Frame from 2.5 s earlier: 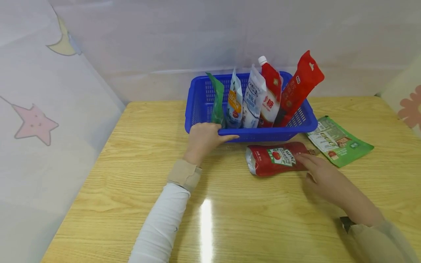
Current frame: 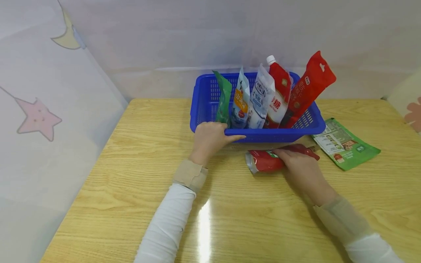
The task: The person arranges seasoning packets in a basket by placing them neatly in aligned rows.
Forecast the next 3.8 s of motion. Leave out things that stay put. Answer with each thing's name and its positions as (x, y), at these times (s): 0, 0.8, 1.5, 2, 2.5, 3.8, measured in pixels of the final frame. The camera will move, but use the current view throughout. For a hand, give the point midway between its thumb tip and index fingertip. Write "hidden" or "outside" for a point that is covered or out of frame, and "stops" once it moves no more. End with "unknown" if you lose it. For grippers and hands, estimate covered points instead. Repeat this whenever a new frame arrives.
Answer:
red Heinz ketchup pouch with gold spout: (280, 159) (282, 156) (277, 139) (279, 132) stops
left hand: (236, 140) (236, 139) (236, 133) (235, 133) (227, 128) (261, 134)
right hand: (283, 157) (284, 156) (274, 142) (274, 134) (274, 134) (284, 127)

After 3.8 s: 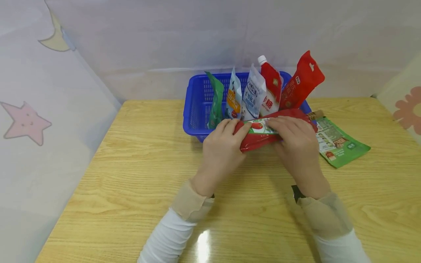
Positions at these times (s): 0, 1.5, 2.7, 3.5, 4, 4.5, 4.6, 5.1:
red Heinz ketchup pouch with gold spout: (270, 129) (260, 128) (228, 105) (176, 102) (178, 98) (192, 95) (194, 95) (201, 96)
left hand: (253, 134) (241, 130) (227, 117) (186, 101) (184, 96) (195, 93) (196, 92) (202, 89)
right hand: (275, 126) (294, 116) (266, 135) stops

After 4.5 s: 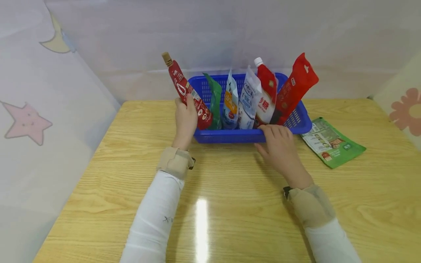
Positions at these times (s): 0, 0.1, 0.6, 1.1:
red Heinz ketchup pouch with gold spout: (189, 96) (191, 96) (198, 97) (210, 96)
left hand: (193, 94) (194, 93) (199, 90) (211, 97)

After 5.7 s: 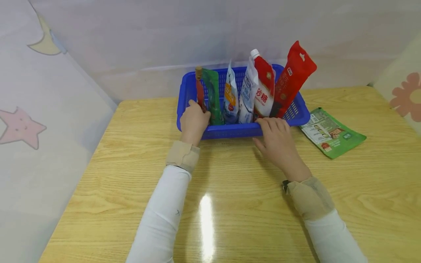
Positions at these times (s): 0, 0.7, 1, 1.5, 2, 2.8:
left hand: (204, 108) (219, 120) (226, 130) (221, 134) stops

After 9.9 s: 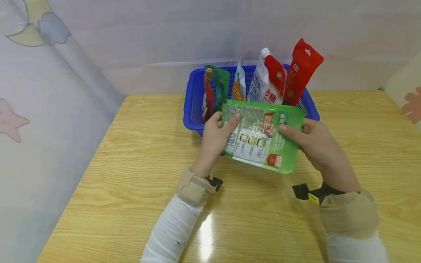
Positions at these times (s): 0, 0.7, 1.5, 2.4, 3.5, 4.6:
light green Knorr seasoning packet: (261, 137) (241, 108) (251, 109) (260, 119) (253, 127) (204, 96)
left hand: (242, 115) (216, 104) (226, 106) (247, 124) (252, 129) (206, 100)
right hand: (282, 127) (265, 132) (265, 126) (278, 122) (277, 123) (273, 126)

